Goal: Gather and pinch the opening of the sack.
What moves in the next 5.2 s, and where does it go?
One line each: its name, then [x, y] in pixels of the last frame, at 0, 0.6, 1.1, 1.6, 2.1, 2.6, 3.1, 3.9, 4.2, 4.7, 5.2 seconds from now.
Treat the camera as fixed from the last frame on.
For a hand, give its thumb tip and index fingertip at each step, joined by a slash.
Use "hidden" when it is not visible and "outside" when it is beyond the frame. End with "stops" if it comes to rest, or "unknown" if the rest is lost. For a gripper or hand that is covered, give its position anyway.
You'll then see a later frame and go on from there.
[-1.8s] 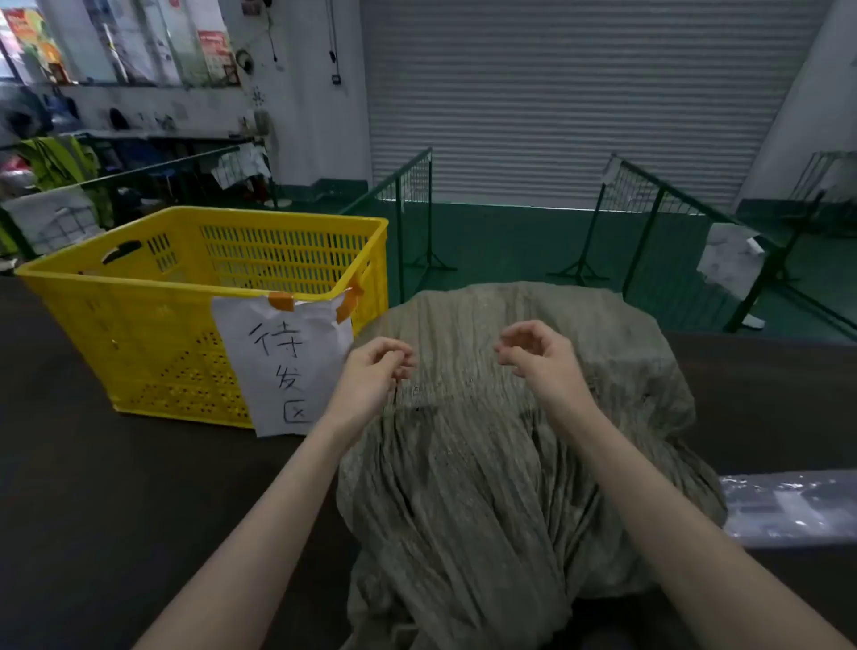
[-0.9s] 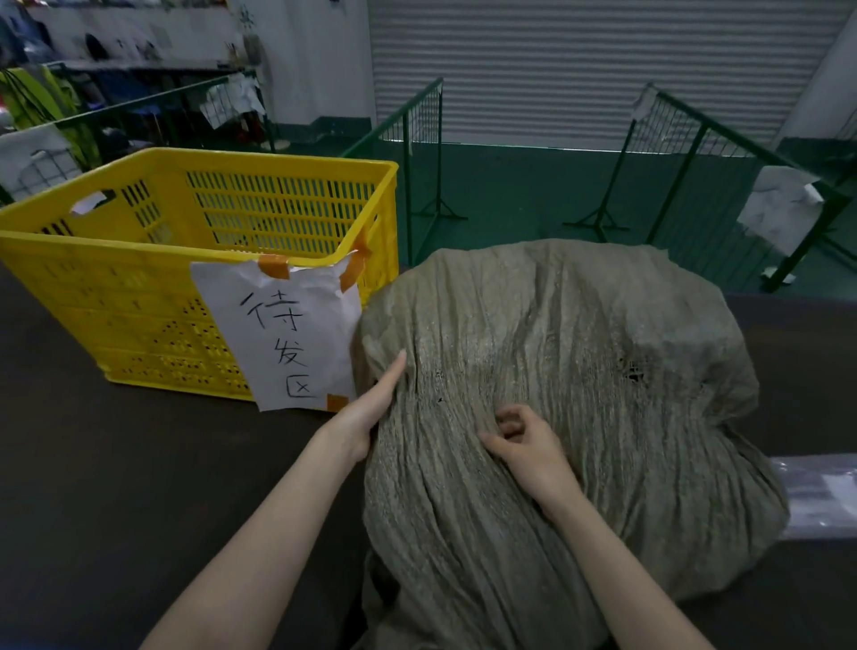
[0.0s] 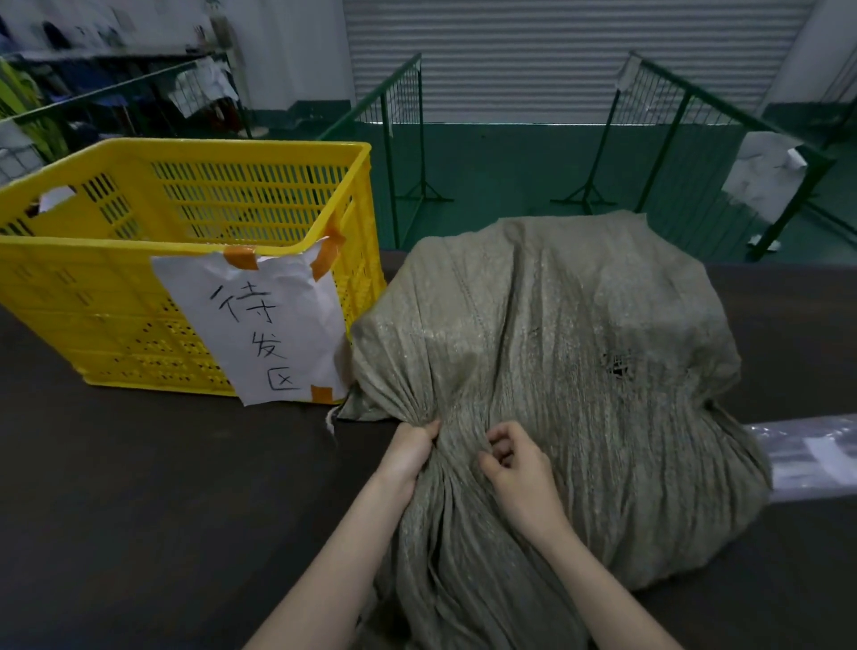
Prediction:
grey-green woven sack: [549, 409] [545, 425] [542, 425] [532, 423] [531, 427] [530, 426] [525, 414] [525, 406] [526, 402] [512, 392] [509, 396]
left hand: [447, 419]/[454, 409] [497, 422]/[494, 425] [486, 413]/[483, 419] [496, 438]/[493, 443] [493, 434]/[496, 433] [556, 425]/[544, 425] [549, 407]/[537, 412] [577, 403]/[571, 420] [591, 464]/[576, 468] [542, 406]/[551, 410] [529, 417]/[541, 421]
right hand: [481, 453]/[483, 446] [474, 484]/[465, 469] [547, 443]/[588, 416] [504, 465]/[542, 450] [539, 477]/[549, 458] [508, 495]/[502, 466] [622, 439]/[637, 422] [543, 474]/[551, 479] [541, 478]/[557, 465] [575, 447]/[582, 484] [661, 465]/[646, 448]

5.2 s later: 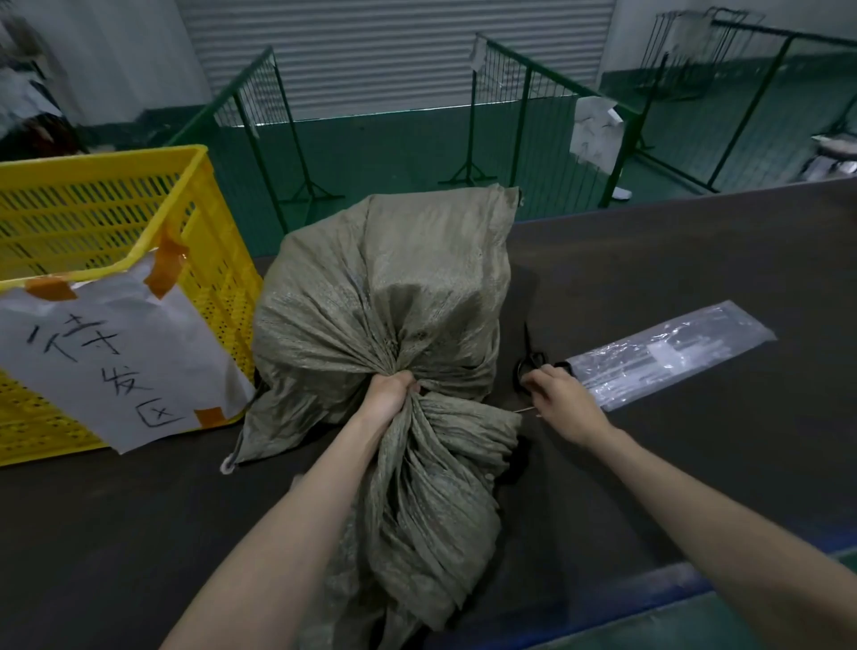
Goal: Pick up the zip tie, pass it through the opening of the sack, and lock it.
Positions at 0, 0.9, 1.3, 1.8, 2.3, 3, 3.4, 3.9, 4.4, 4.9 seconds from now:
grey-green woven sack: [388, 369] [395, 371] [394, 372] [395, 384] [393, 386] [389, 391] stops
white zip tie: [528, 409] [526, 414] [549, 325] [569, 259] [489, 468] hidden hidden [257, 490] [265, 503] [272, 491]
left hand: [413, 383]/[421, 383] [420, 397]/[426, 401] [421, 398]/[427, 400] [426, 396]/[426, 393] [424, 396]/[427, 392] [405, 386]/[403, 399] [327, 389]/[339, 414] [258, 420]/[271, 422] [282, 436]/[281, 424] [295, 435]/[300, 424]
right hand: [536, 395]/[524, 384] [544, 417]/[528, 406] [542, 337]/[539, 341] [494, 237]/[485, 240] [476, 397]/[477, 403] [426, 403]/[419, 413] [450, 388]/[460, 397] [452, 395]/[482, 402] [435, 406]/[430, 421] [443, 404]/[423, 412]

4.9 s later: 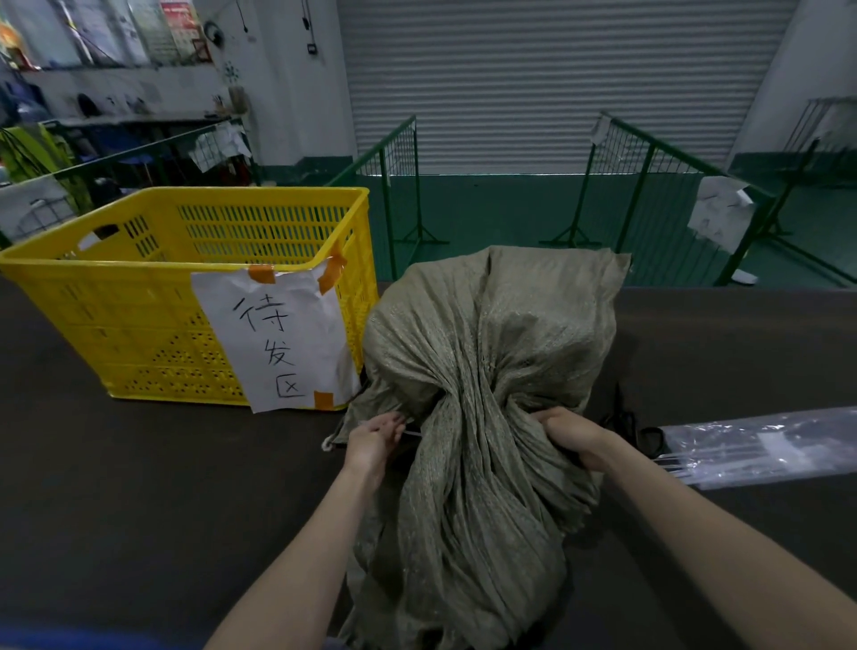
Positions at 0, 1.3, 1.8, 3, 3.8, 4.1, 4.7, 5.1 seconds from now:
white zip tie: [412, 433] [521, 343] [521, 301] [513, 320] [520, 332] [517, 332] [502, 344] [516, 342]
left hand: [392, 429]/[395, 422] [483, 323]/[485, 319] [491, 322]/[493, 316] [499, 328]/[502, 319] [515, 334]/[516, 329] [515, 331]/[516, 332] [491, 343]/[492, 347] [507, 347]/[509, 347]
right hand: [528, 432]/[508, 435] [524, 340]/[519, 340] [535, 308]/[531, 311] [514, 326]/[513, 329] [529, 326]/[528, 334] [533, 321]/[531, 328] [555, 299]/[554, 307] [527, 306]/[528, 342]

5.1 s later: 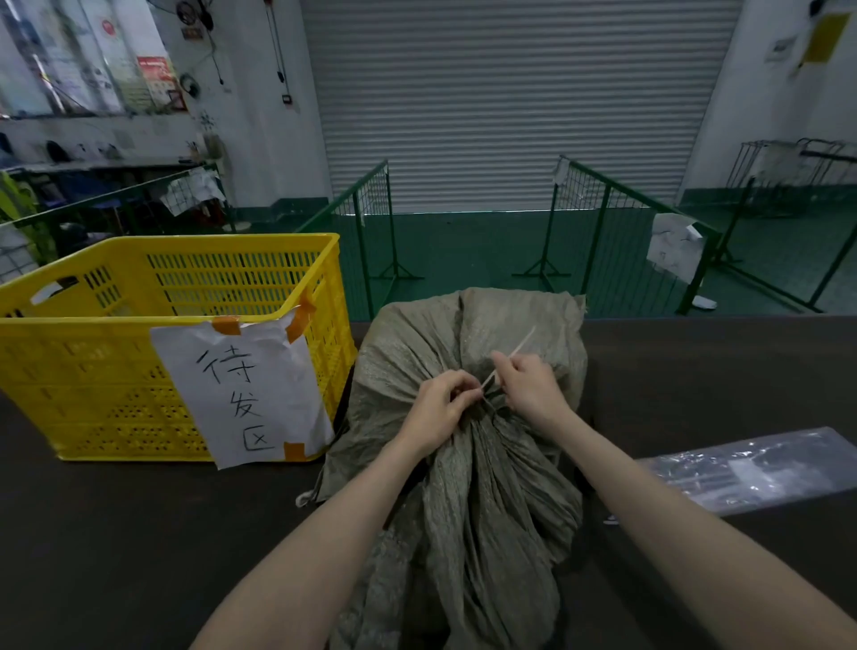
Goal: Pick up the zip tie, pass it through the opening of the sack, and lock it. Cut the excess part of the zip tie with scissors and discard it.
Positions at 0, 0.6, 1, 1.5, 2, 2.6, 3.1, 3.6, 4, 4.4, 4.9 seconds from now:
white zip tie: [485, 386] [478, 398] [475, 406] [472, 417] [466, 418] [464, 423] [465, 426] [466, 421] [457, 415] stops
black scissors: [590, 461] [590, 461] [590, 461] [590, 461] [590, 461] [606, 450] [609, 457] [620, 458] [613, 423] [622, 450] [532, 458]
left hand: [477, 391]/[479, 390] [467, 404]/[468, 406] [465, 417]/[465, 416] [461, 428]/[462, 427] [461, 420]/[464, 420] [458, 421]/[462, 422] [459, 422]/[463, 423] [462, 412]/[467, 413] [441, 391]/[445, 393] [427, 384]/[432, 388] [404, 349]/[408, 357]
right hand: [493, 350]/[496, 385] [541, 328]/[539, 366] [495, 360]/[502, 401] [493, 365]/[496, 404] [533, 429]/[530, 434] [604, 475]/[609, 463] [603, 479]/[617, 466] [613, 471]/[622, 475] [585, 423]/[604, 439] [589, 412]/[582, 455] [501, 462]/[542, 440]

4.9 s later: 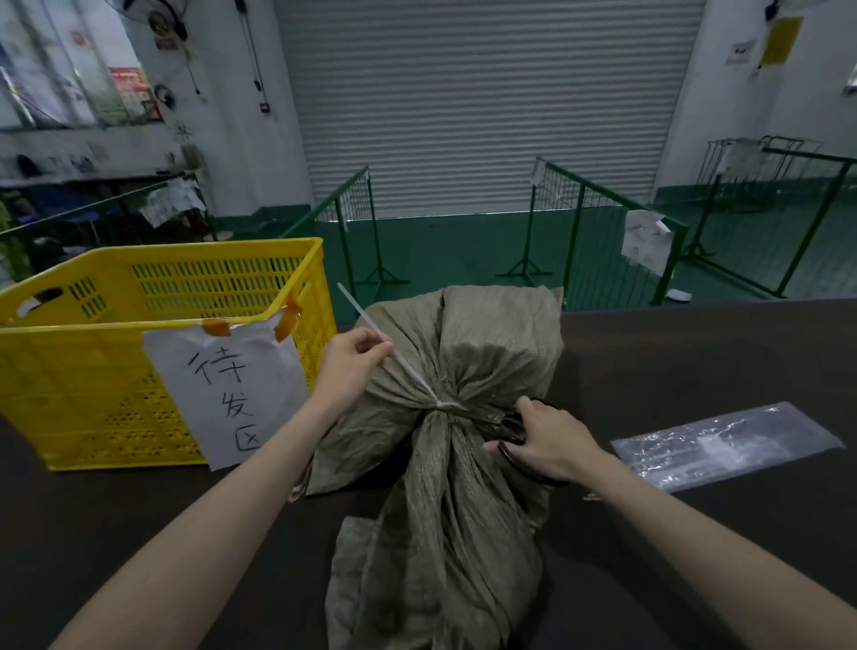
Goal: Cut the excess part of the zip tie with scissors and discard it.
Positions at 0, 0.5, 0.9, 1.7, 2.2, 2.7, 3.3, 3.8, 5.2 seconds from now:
black scissors: [502, 425] [481, 411] [478, 410] [486, 418] [571, 405] [568, 448] [576, 473] stops
white zip tie tail piece: hidden hidden hidden [378, 324] [386, 374] [402, 395] [430, 384] [407, 402] outside
left hand: [388, 342]/[392, 350] [415, 327]/[415, 342] [406, 320]/[407, 333] [364, 310]/[370, 315] [367, 366]/[378, 372] [382, 384]/[391, 391] [415, 372]/[425, 379] [383, 389]/[393, 396] outside
right hand: [482, 443]/[520, 422] [470, 428]/[506, 399] [469, 424]/[504, 398] [479, 430]/[515, 419] [551, 387]/[557, 430] [582, 456]/[593, 457] [555, 411]/[545, 406] [471, 431]/[474, 460] outside

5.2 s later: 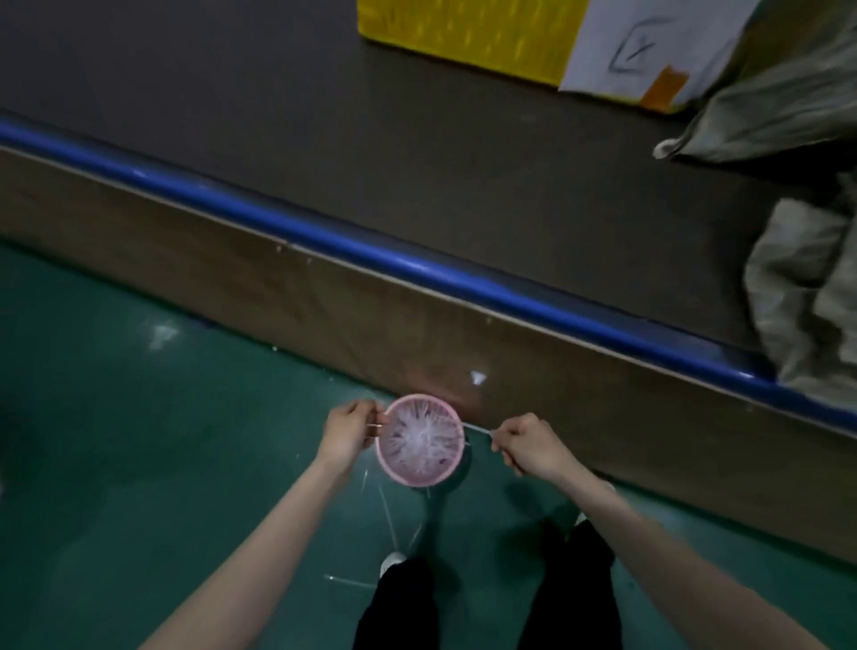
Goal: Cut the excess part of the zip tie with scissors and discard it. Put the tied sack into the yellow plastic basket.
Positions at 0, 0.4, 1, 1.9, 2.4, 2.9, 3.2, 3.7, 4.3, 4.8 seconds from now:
grey-green woven sack: [797, 188] [797, 188] [797, 188] [797, 188] [797, 188] [812, 163] [815, 151] outside [823, 127] [852, 120]
white zip tie tail piece: [435, 426] [410, 445] hidden hidden hidden hidden hidden hidden hidden hidden
left hand: [368, 409]/[385, 416] [362, 433]/[374, 436] [394, 424]/[407, 424] outside outside outside outside outside outside outside
right hand: [497, 435]/[500, 457] [457, 444]/[455, 455] [461, 432]/[454, 437] outside outside outside outside outside outside outside

